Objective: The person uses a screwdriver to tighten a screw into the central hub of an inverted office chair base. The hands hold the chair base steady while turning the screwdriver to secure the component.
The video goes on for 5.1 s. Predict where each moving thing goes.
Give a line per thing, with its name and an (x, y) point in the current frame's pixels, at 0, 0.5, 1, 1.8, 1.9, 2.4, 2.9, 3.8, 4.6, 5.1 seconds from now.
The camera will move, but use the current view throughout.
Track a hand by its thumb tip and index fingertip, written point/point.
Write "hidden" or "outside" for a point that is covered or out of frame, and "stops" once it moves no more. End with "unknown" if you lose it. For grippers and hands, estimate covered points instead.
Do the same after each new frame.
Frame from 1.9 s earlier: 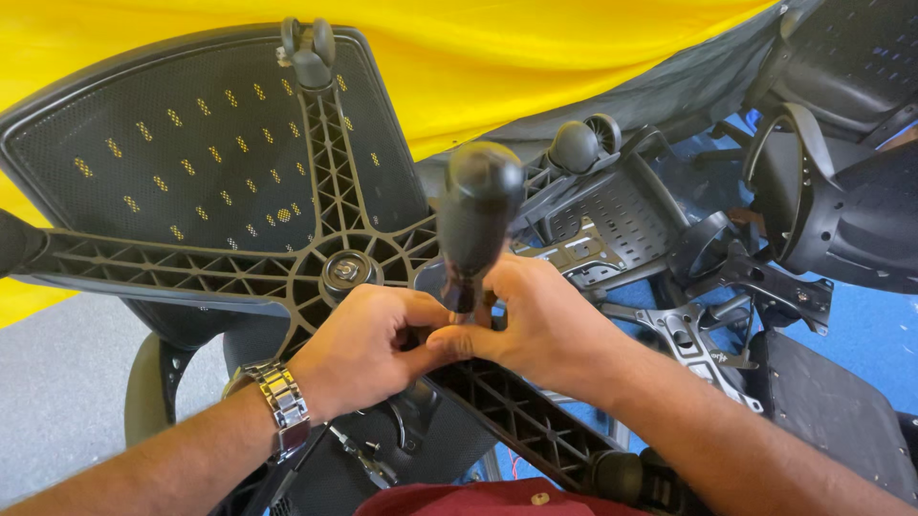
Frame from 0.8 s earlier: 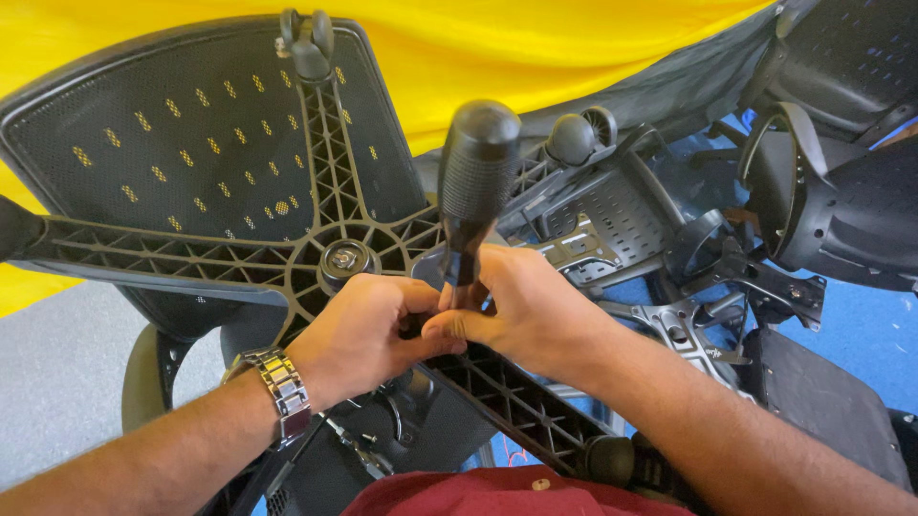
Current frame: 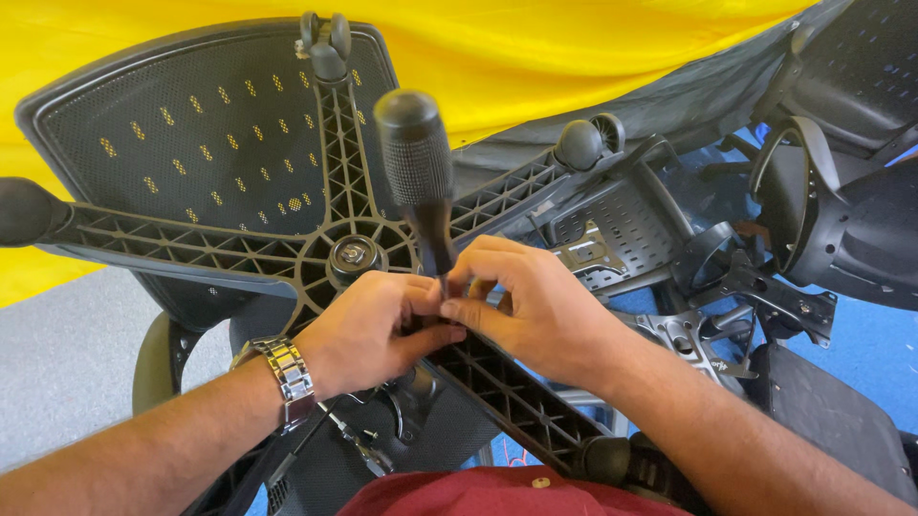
black-handled screwdriver: (425, 198) (503, 207) (491, 211) (503, 217) (512, 231) (501, 221) (508, 213) (481, 218) (503, 218) (500, 218)
left hand: (465, 343)/(470, 332) (463, 337)/(453, 331) (462, 337)/(449, 331) (462, 349)/(449, 337) (467, 348)/(463, 334) (465, 352)/(449, 337) (469, 343)/(464, 332) (464, 350)/(456, 334) (477, 341)/(476, 322) (470, 343)/(466, 331)
right hand: (444, 313)/(451, 296) (449, 309)/(444, 301) (452, 317)/(440, 304) (456, 319)/(455, 305) (455, 324)/(461, 308) (461, 316)/(457, 303) (461, 319)/(457, 307) (456, 326)/(460, 311) (454, 333)/(466, 303) (455, 335)/(472, 311)

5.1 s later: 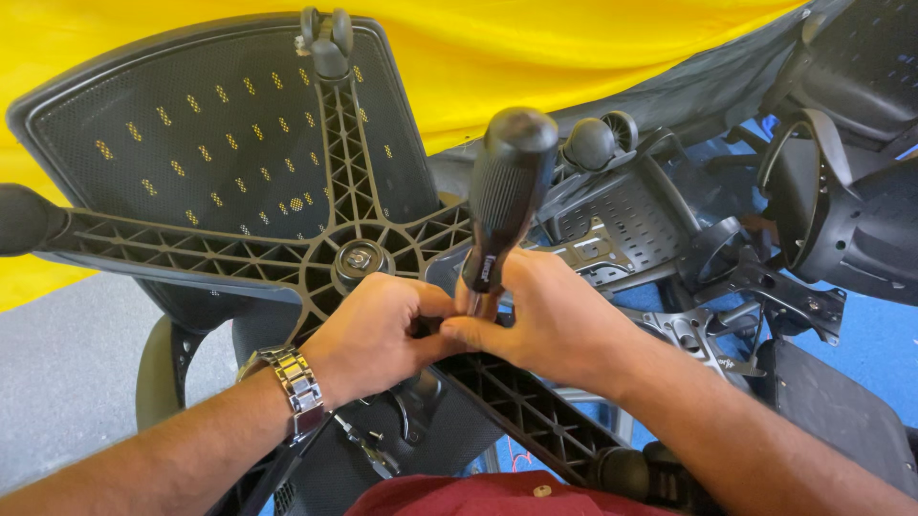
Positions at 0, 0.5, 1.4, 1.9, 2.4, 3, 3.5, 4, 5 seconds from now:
black-handled screwdriver: (501, 218) (509, 212) (503, 219) (508, 221) (504, 222) (511, 210) (529, 232) (491, 219) (494, 223)

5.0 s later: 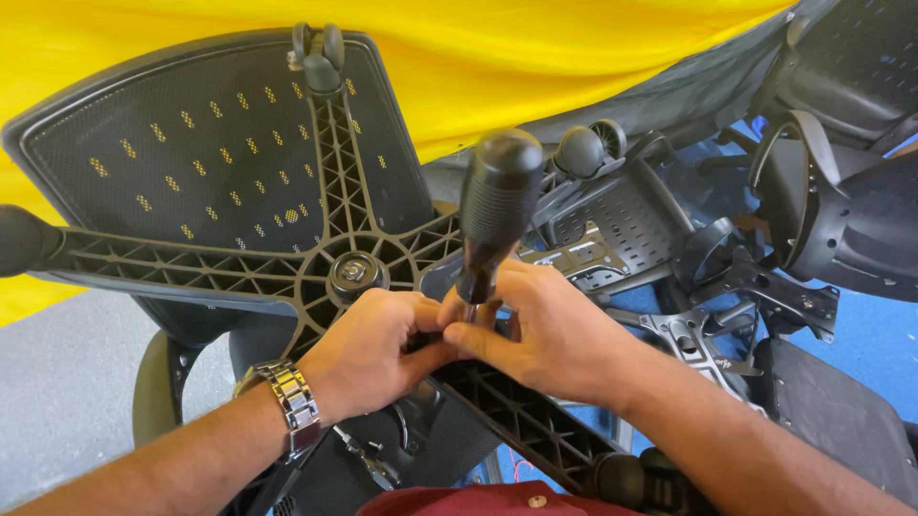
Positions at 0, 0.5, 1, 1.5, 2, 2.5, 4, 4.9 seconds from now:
black-handled screwdriver: (491, 234) (472, 218) (482, 210) (478, 212) (500, 216) (500, 217) (514, 224) (497, 228)
left hand: (480, 354)/(483, 341) (472, 354)/(477, 341) (468, 354)/(474, 341) (467, 356)/(457, 342) (466, 352)/(468, 331) (466, 352)/(474, 334) (466, 360)/(466, 338) (461, 359)/(466, 343)
right hand: (455, 342)/(455, 323) (460, 336)/(457, 318) (455, 329)/(456, 314) (450, 341)/(466, 322) (452, 338)/(470, 310) (441, 344)/(468, 320) (454, 342)/(469, 327) (456, 349)/(458, 330)

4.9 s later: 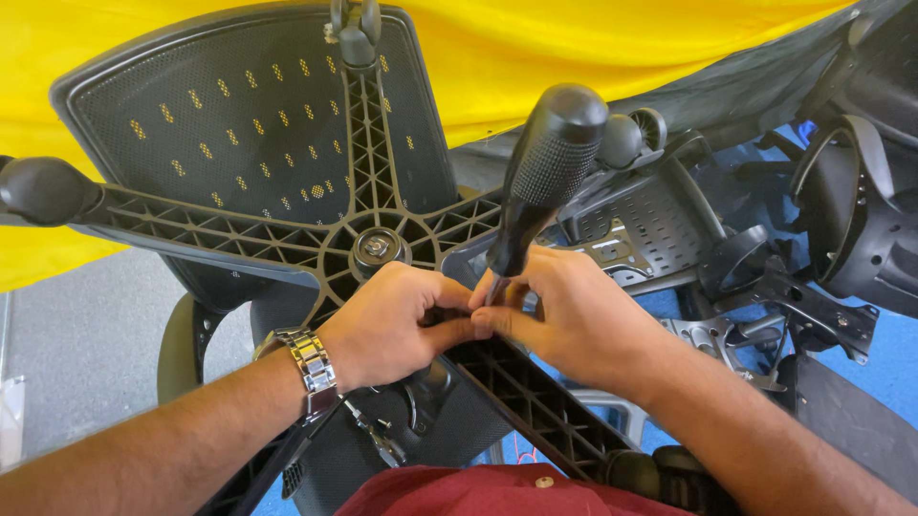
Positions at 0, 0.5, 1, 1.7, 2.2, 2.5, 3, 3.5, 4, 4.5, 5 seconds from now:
black-handled screwdriver: (532, 204) (535, 207) (539, 212) (511, 189) (532, 183) (552, 178) (526, 191) (525, 200) (586, 149) (633, 125) (645, 132)
black five-legged chair base with casters: (376, 248) (378, 247) (379, 246) (381, 243) (386, 247) (387, 243) (377, 234) (400, 211) (428, 177) (422, 176) (447, 184)
left hand: (486, 334)/(492, 319) (487, 333)/(486, 317) (482, 331)/(480, 323) (490, 325)/(495, 316) (485, 373)/(495, 302) (428, 356)/(491, 314) (397, 332)/(445, 293) (476, 297)/(384, 184) (441, 285)/(417, 147) (413, 285)/(417, 155) (425, 294)/(445, 162)
right hand: (482, 323)/(485, 305) (478, 327)/(482, 308) (467, 328)/(484, 303) (487, 297)/(481, 267) (519, 227)/(507, 185) (534, 218)/(524, 178) (489, 240)/(485, 203) (483, 262)/(474, 237) (577, 151)/(564, 131) (605, 93)/(593, 112) (598, 139)/(611, 92)

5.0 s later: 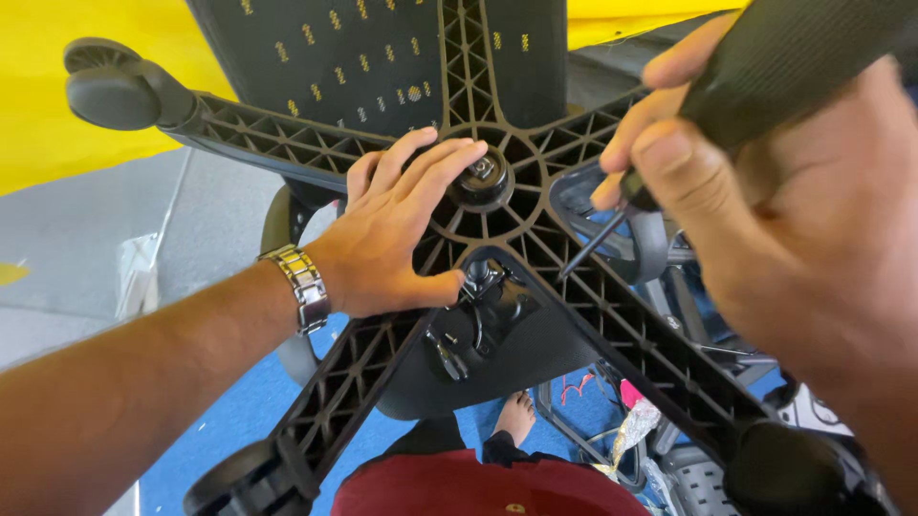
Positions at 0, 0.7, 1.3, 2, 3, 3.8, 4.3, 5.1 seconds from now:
black-handled screwdriver: (717, 115) (676, 156) (611, 167) (619, 182) (620, 181) (630, 179) (651, 175) (647, 178)
black five-legged chair base with casters: (480, 173) (494, 200) (516, 223) stops
left hand: (454, 287)/(476, 149) (603, 308)/(603, 291) (567, 306)/(582, 298) (600, 271)/(602, 240) (622, 260)/(619, 227) (605, 278)/(603, 244) (631, 273)/(628, 251) (647, 250)/(632, 246)
right hand: (660, 125)/(676, 68) (640, 224)/(612, 173) (603, 231)/(572, 170) (582, 238)/(570, 175) (622, 231)/(591, 153) (589, 240)/(596, 186) (684, 180)/(649, 108) (634, 210)/(626, 137)

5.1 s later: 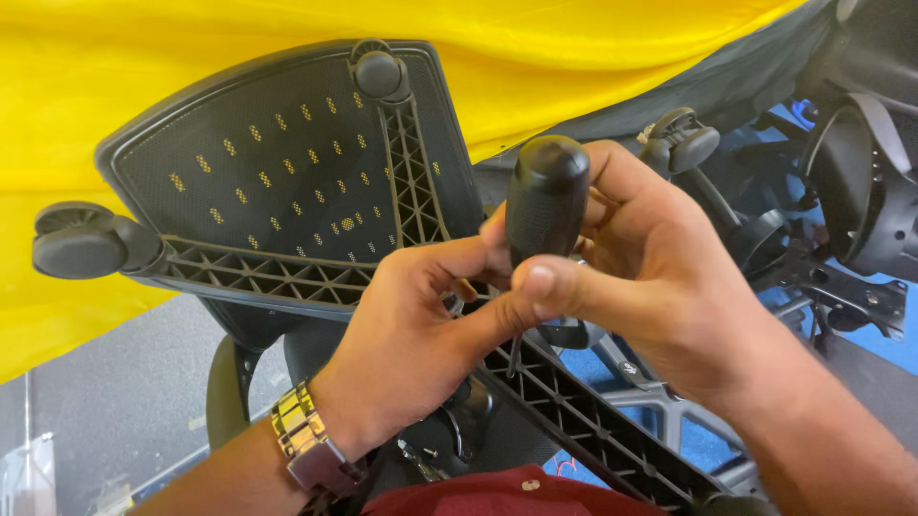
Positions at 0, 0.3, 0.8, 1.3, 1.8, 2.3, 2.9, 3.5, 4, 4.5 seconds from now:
black-handled screwdriver: (541, 236) (535, 228) (533, 224) (523, 235) (512, 234) (511, 225) (512, 224) (522, 219) (511, 224) (511, 222)
left hand: (549, 297)/(543, 292) (534, 298)/(518, 278) (543, 332)/(522, 290) (529, 323)/(508, 297) (536, 313)/(531, 261) (529, 296)/(535, 278) (544, 308)/(536, 278) (522, 287)/(533, 260) (532, 299)/(539, 270) (530, 297)/(534, 263)
right hand: (525, 269)/(521, 204) (519, 246)/(505, 204) (522, 231)/(501, 191) (547, 223)/(502, 183) (526, 239)/(477, 205) (581, 216)/(486, 200) (547, 206)/(485, 201) (569, 211)/(493, 175) (569, 207)/(488, 203) (556, 206)/(482, 208)

